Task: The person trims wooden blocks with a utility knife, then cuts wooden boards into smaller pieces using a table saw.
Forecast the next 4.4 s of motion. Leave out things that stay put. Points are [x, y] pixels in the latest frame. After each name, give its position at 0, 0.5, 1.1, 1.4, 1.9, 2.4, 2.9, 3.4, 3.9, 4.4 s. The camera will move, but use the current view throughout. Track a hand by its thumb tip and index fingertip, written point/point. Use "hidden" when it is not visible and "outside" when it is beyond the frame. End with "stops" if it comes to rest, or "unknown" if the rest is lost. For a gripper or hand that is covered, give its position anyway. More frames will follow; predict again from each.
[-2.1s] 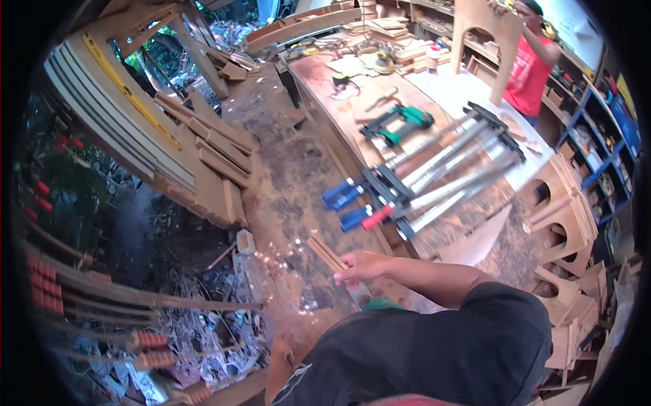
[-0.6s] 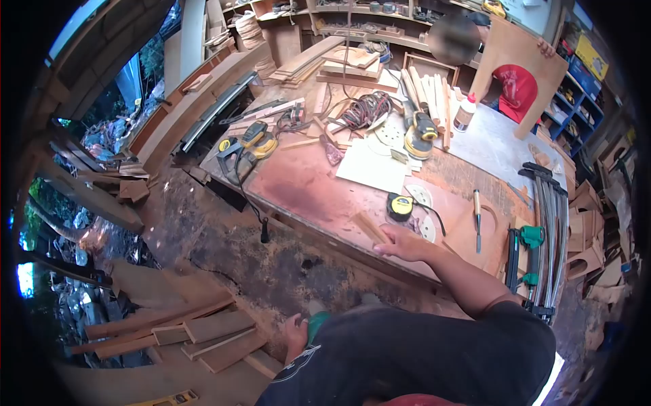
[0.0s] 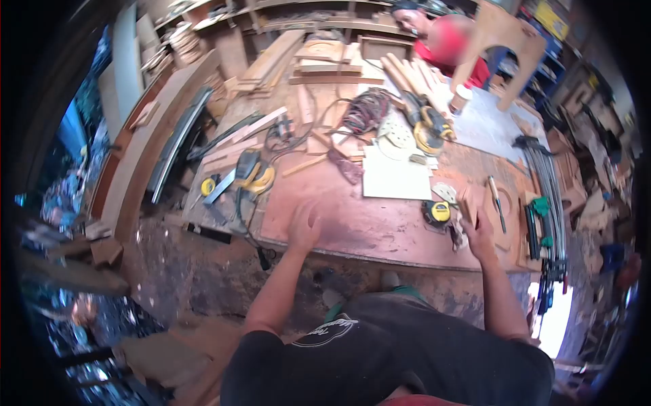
bunch of short wooden sticks: [468, 211] [495, 136] [493, 137] [492, 138] [492, 138] hidden hidden hidden hidden hidden
left hand: [318, 218]/[314, 203] [350, 253]/[344, 240] [321, 319]/[311, 312] [319, 332]/[315, 326] [191, 359]/[195, 330] [170, 345]/[168, 339] [192, 350]/[195, 351] [112, 287]/[112, 286] [94, 275]/[96, 274] [97, 239]/[98, 240]
right hand: [462, 222]/[466, 210] [490, 143]/[496, 146] [488, 148]/[497, 144] [443, 148]/[451, 132] [222, 374]/[191, 366] [243, 294]/[244, 282] [107, 270]/[107, 266] [83, 247]/[84, 243] [73, 207]/[73, 204] [75, 185]/[76, 181]

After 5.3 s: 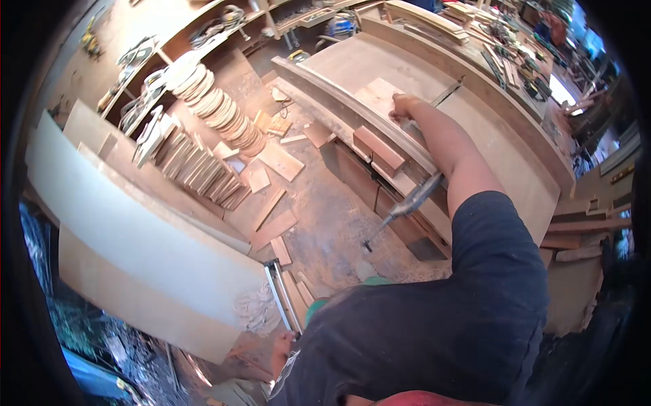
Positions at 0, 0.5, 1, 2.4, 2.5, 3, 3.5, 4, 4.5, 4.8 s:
thin wooden offcut strip: [399, 106] [475, 113] hidden [495, 175] stops
square wooden block: [378, 97] [378, 97] [378, 97] [378, 97] [378, 97] [378, 97] [378, 97] [378, 97] [355, 95] [371, 89]
long pale wooden board: [428, 16] [428, 16] [428, 16] [428, 16] [428, 16] [428, 16] [428, 16] [423, 14] [432, 22] [409, 2]
left hand: [293, 332]/[294, 333] [240, 238]/[240, 238] [262, 185]/[261, 184] [270, 113]/[272, 116] [273, 105]/[275, 106] [281, 86]/[285, 88] [322, 43]/[324, 45] [388, 4]/[388, 3] [397, 4]/[397, 8] outside
right hand: [393, 115]/[396, 100] [481, 142]/[480, 127] [413, 105]/[424, 91] [294, 71]/[307, 68] [291, 67]/[304, 65] [306, 60]/[313, 61] [308, 57]/[315, 59] [319, 66]/[324, 64] [328, 81]/[343, 78] [352, 72]/[367, 73]

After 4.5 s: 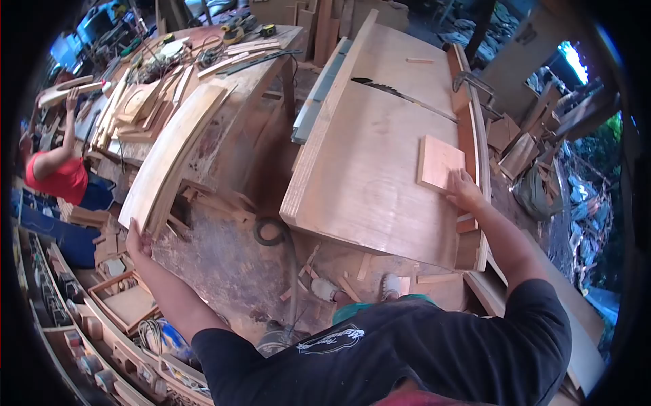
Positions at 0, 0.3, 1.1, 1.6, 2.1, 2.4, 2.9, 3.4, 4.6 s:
square wooden block: [441, 164] [423, 154] [347, 170] stops
long pale wooden board: [171, 147] [159, 163] [444, 200] [429, 181] [435, 183] [441, 181] [445, 172] [440, 169] [447, 149]
plywood crosscut sled: [392, 137] [392, 137] [392, 137] [392, 137] [372, 135] [371, 140] [377, 137] stops
left hand: [133, 219]/[139, 222] [123, 245]/[126, 240] [430, 288]/[423, 280] [432, 242]/[423, 235] [444, 237]/[434, 228] [443, 239]/[433, 233] [435, 222]/[423, 231] [441, 204]/[429, 195] [460, 140]/[455, 141]
right hand: [450, 196]/[453, 170] [420, 182]/[416, 161] [481, 184]/[474, 175] [486, 211]/[482, 203] [486, 208]/[480, 202] [486, 215]/[482, 206] [494, 216]/[491, 208] [495, 157]/[493, 155] [457, 97]/[450, 96]

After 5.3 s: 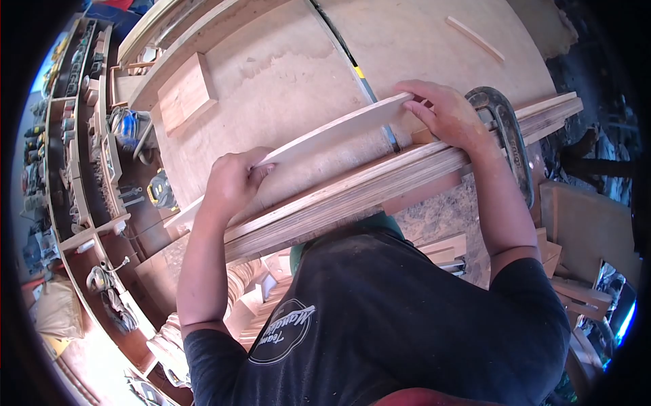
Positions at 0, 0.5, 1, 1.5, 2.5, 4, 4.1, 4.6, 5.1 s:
long pale wooden board: [305, 147] [307, 150] [311, 152] [311, 150] [309, 149] [302, 155] [303, 154] [299, 167] [311, 164]
left hand: [272, 171]/[270, 159] [283, 176]/[275, 138] [292, 173]/[286, 128] [293, 169]/[287, 130] [291, 165]/[280, 129] [279, 192]/[267, 148] [280, 198]/[268, 156] [281, 215]/[274, 176] [279, 236]/[280, 185]
right hand: [409, 106]/[402, 90] [404, 113]/[400, 100] [408, 100]/[403, 88] [409, 96]/[406, 84] [410, 94]/[411, 90] [414, 92]/[415, 85] [427, 98]/[427, 91] [406, 247]/[408, 243] [375, 218]/[372, 220]

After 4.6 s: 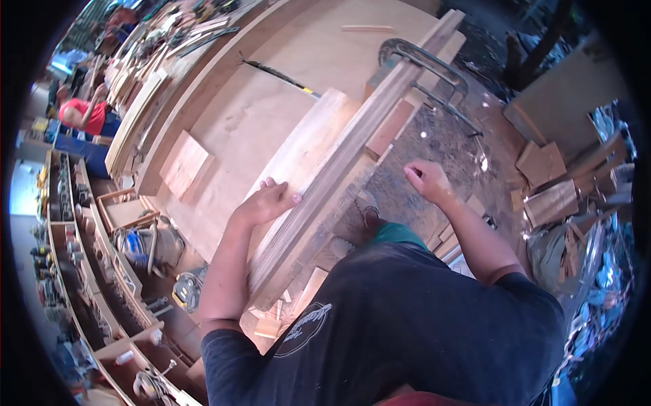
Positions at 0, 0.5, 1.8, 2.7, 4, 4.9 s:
long pale wooden board: [297, 160] [304, 152] [281, 162] [287, 155] [291, 157] [288, 163]
left hand: [299, 198]/[282, 185] [306, 218]/[290, 186] [319, 214]/[300, 188] [320, 212]/[298, 184] [322, 211]/[301, 184] [317, 213]/[298, 184]
right hand: [408, 172]/[408, 170] [381, 196]/[380, 200] [329, 205]/[328, 198] [333, 195]/[331, 189] [317, 194]/[316, 189] [408, 76]/[385, 59]

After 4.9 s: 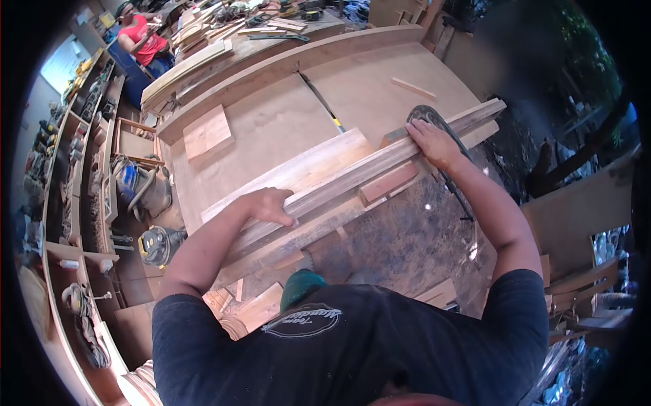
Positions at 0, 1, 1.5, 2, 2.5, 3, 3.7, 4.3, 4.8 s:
long pale wooden board: [290, 175] [284, 175] [281, 175] [272, 183] [271, 185] [279, 183] [294, 178] [288, 179] [290, 173]
plywood crosscut sled: [310, 124] [309, 130] [307, 127] [297, 131] [292, 132] [301, 128] [301, 128] [305, 132] [308, 128]
narrow wooden offcut piece: hidden [353, 143] [353, 143] [353, 143] [353, 143] [358, 137] [431, 108] stops
left hand: [293, 225]/[290, 195] [286, 212]/[283, 190] [287, 208]/[286, 184] [290, 217]/[288, 189] [290, 227]/[286, 192] [266, 207]/[265, 186] [254, 216]/[252, 186] [280, 235]/[274, 210] [272, 229]/[271, 209]
right hand: [423, 145]/[409, 123] [409, 158]/[399, 132] [409, 159]/[397, 132] [412, 156]/[398, 128] [410, 139]/[400, 121] [362, 148]/[368, 141] [398, 134]/[405, 117] [421, 156]/[412, 128] [419, 149]/[408, 126]

